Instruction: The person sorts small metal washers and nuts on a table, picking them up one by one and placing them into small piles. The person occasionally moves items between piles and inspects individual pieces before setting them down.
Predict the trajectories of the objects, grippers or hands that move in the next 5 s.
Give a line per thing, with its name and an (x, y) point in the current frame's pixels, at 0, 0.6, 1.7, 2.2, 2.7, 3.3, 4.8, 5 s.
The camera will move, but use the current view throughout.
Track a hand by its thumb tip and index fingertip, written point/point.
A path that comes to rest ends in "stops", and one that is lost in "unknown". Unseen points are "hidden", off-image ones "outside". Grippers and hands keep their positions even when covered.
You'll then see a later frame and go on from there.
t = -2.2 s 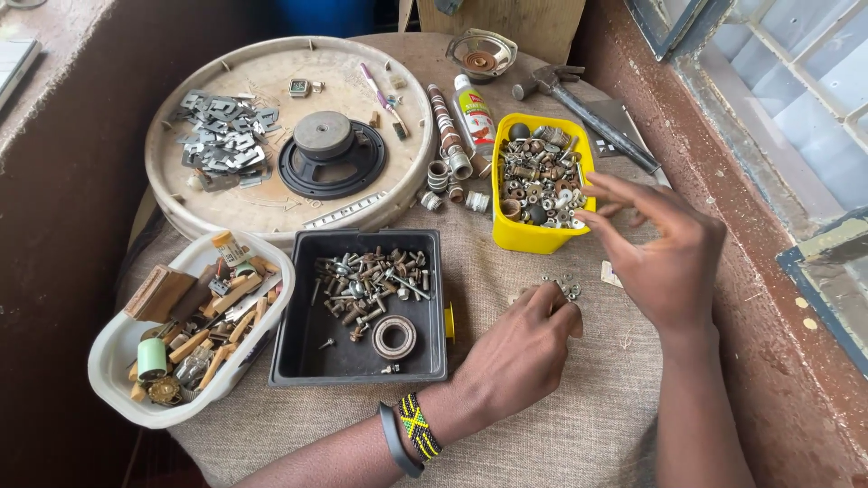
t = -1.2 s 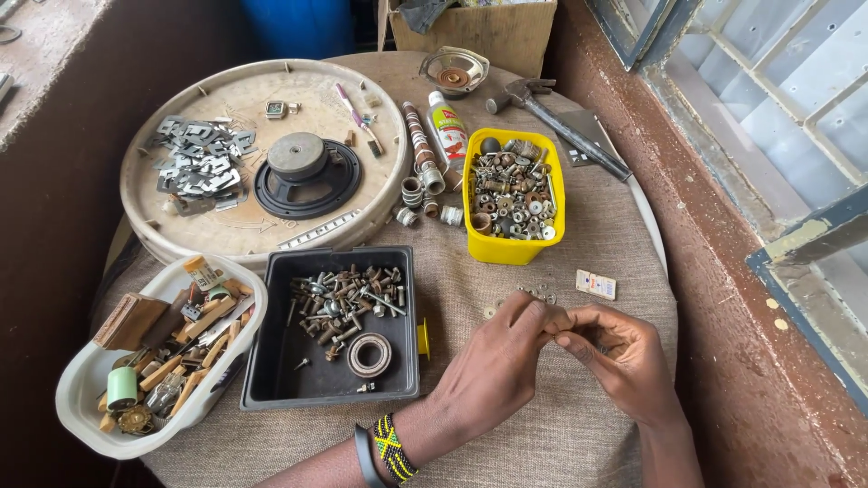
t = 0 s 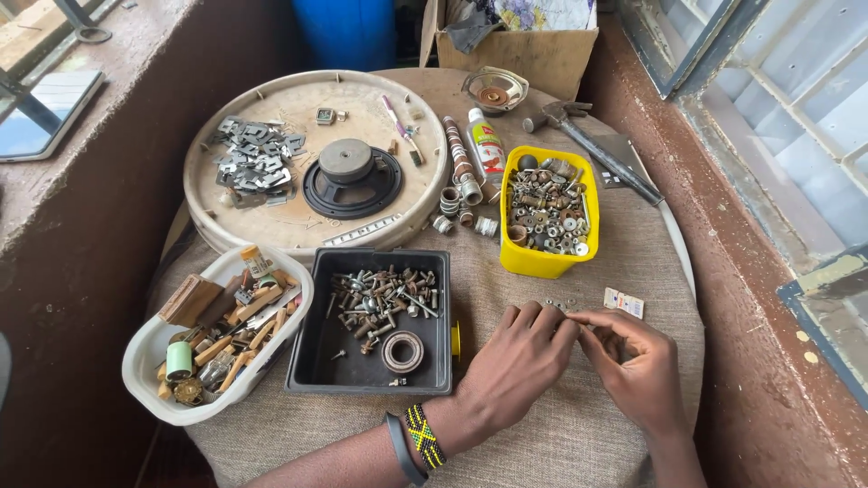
large grey metal washer: hidden hidden hidden hidden (584, 320) (582, 297) hidden hidden
left hand: (549, 342)/(563, 333) (577, 330)/(577, 321) (538, 349)/(565, 336) (560, 345)/(594, 331) (567, 328)/(573, 322) (570, 327)/(567, 320) (549, 343)/(569, 324) (554, 348)/(563, 333)
right hand: (576, 336)/(570, 317) (585, 344)/(589, 324) (585, 340)/(572, 321) (572, 360)/(577, 319) (592, 331)/(591, 308) (591, 306)/(591, 287) (601, 317)/(604, 310) (592, 317)/(597, 305)

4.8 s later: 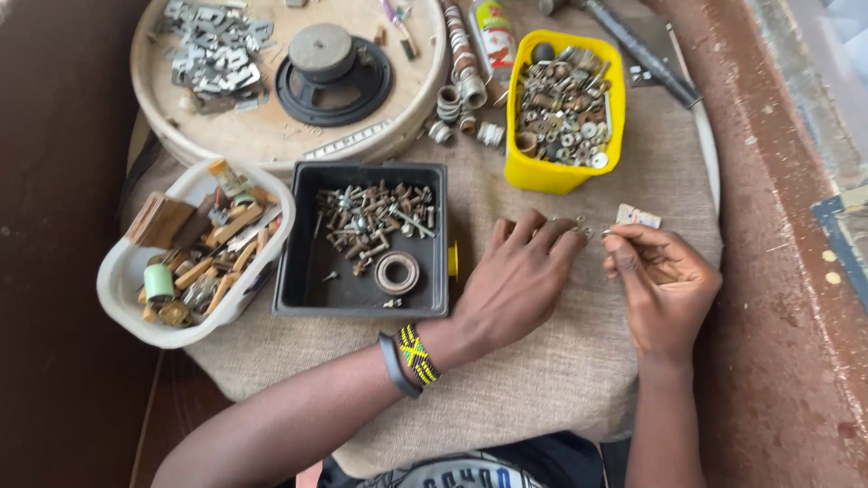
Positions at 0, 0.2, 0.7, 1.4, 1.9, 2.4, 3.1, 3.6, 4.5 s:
small silver nut: hidden hidden hidden hidden hidden hidden (590, 242) (613, 248) hidden
left hand: (552, 263)/(575, 243) (556, 268)/(567, 252) (553, 261)/(561, 258) (583, 252)/(577, 223) (587, 251)/(583, 231) (571, 283)/(573, 282) (585, 249)/(573, 226) (552, 252)/(575, 249) (537, 284)/(551, 274)
right hand: (612, 236)/(616, 229) (602, 236)/(609, 223) (607, 132)/(611, 120) (586, 256)/(588, 236) (608, 255)/(616, 249) (632, 109)/(633, 88) (595, 269)/(596, 244) (606, 250)/(613, 239) (590, 241)/(581, 229)

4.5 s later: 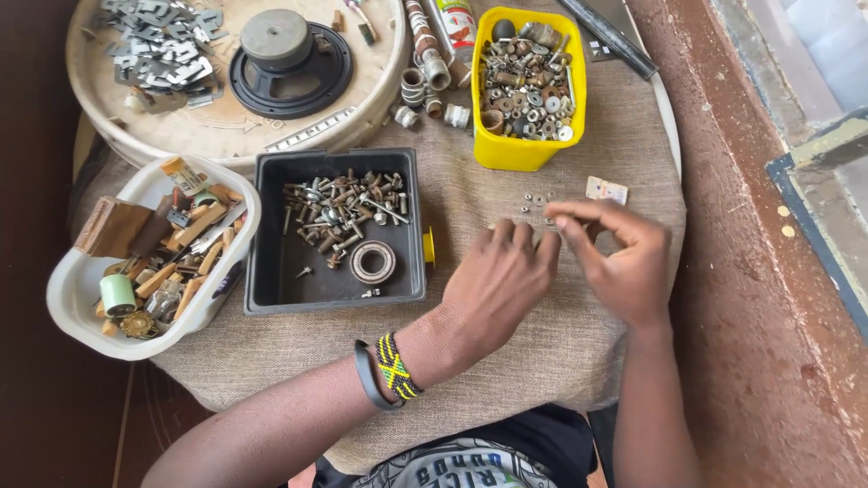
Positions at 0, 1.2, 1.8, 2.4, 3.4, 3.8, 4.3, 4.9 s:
left hand: (515, 262)/(529, 250) (557, 293)/(578, 291) (543, 260)/(561, 255) (527, 252)/(546, 239) (552, 244)/(552, 240) (551, 217)/(532, 208) (553, 263)/(567, 254) (506, 241)/(518, 216)
right hand: (564, 213)/(554, 202) (590, 116)/(579, 111) (571, 195)/(565, 189) (580, 207)/(582, 192) (567, 244)/(566, 209) (560, 219)/(570, 205) (567, 117)/(572, 87) (572, 210)/(564, 193)

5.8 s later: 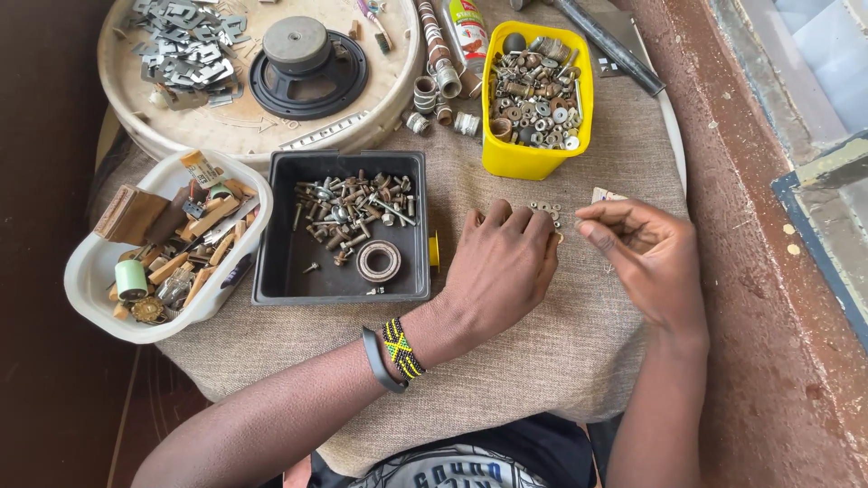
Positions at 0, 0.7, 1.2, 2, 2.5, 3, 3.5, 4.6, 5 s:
flat tan metal washer: (559, 239) (567, 238) (596, 167) hidden hidden hidden hidden hidden hidden
left hand: (556, 240)/(541, 239) (561, 238)/(544, 242) (549, 250)/(540, 259) (500, 257)/(499, 236) (530, 246)/(526, 219) (555, 235)/(540, 235) (543, 245)/(541, 250) (561, 255)/(553, 259) (544, 250)/(544, 252)
right hand: (581, 227)/(575, 215) (583, 232)/(575, 221) (609, 163)/(605, 161) (561, 221)/(561, 195) (557, 222)/(553, 215) (591, 214)/(593, 196) (582, 157)/(574, 144) (551, 173)/(553, 172) (576, 155)/(568, 167)

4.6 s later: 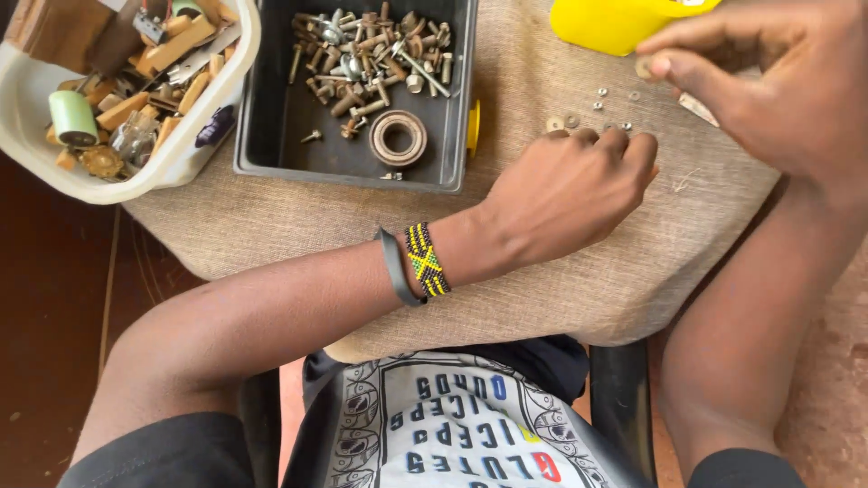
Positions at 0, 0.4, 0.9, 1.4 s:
left hand: (637, 161)/(622, 165) (611, 152)/(610, 155) (605, 127)/(595, 120) (563, 125)/(575, 126)
right hand: (652, 40)/(656, 38) (704, 9)/(685, 29) (626, 149)/(633, 111) (662, 84)/(676, 78)

